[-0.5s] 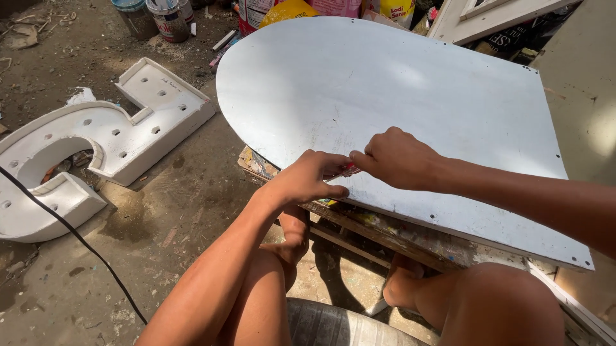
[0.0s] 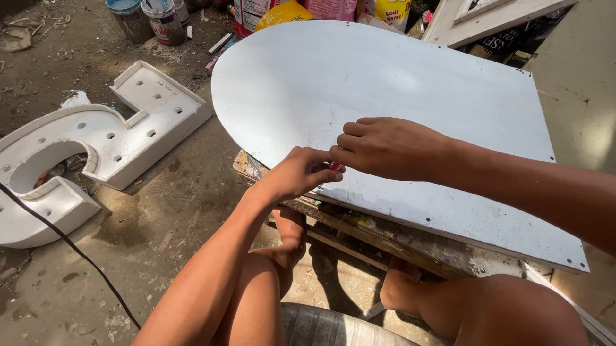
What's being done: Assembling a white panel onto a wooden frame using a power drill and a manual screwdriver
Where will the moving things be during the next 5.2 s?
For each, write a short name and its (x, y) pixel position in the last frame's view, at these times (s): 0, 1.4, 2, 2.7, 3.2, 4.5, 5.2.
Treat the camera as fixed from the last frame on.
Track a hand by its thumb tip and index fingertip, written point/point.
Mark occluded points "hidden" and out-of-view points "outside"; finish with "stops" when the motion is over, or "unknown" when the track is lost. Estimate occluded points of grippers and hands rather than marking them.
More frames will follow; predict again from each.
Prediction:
red-handled screwdriver: (338, 166) (321, 164) (337, 175) (329, 170) (334, 165) (332, 162) (329, 159)
left hand: (341, 177)/(341, 172) (335, 175)/(326, 176) (345, 177)/(340, 180) (341, 175)/(325, 184) (341, 175)/(334, 189) (338, 176)/(330, 185) (351, 169)/(343, 172)
right hand: (353, 162)/(352, 157) (311, 149)/(341, 159) (349, 167)/(358, 161) (345, 165)/(345, 155) (341, 158)/(355, 163) (332, 162)/(346, 160) (343, 159)/(331, 150)

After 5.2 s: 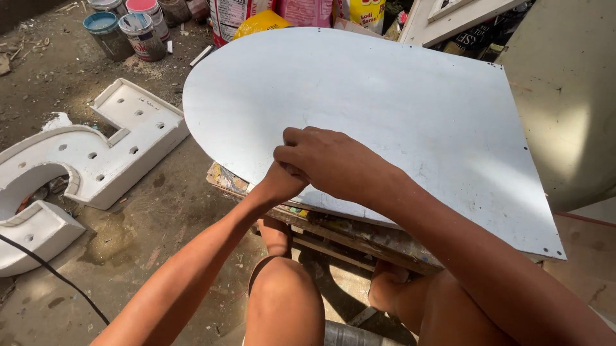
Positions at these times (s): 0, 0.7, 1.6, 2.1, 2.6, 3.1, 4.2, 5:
red-handled screwdriver: (292, 167) (300, 171) (298, 166) hidden hidden hidden (306, 173) (295, 180)
left hand: (318, 175)/(310, 179) (318, 190)/(308, 187) (312, 164)/(310, 154) (319, 162)/(308, 153) (310, 173)/(312, 164) (316, 166)/(308, 171) (328, 189)/(317, 177) (304, 164)/(302, 173)
right hand: (300, 167)/(289, 158) (314, 161)/(313, 160) (291, 148)/(311, 162) (300, 169)/(301, 157) (298, 173)/(310, 160) (307, 170)/(323, 176) (309, 147)/(322, 167) (301, 167)/(299, 160)

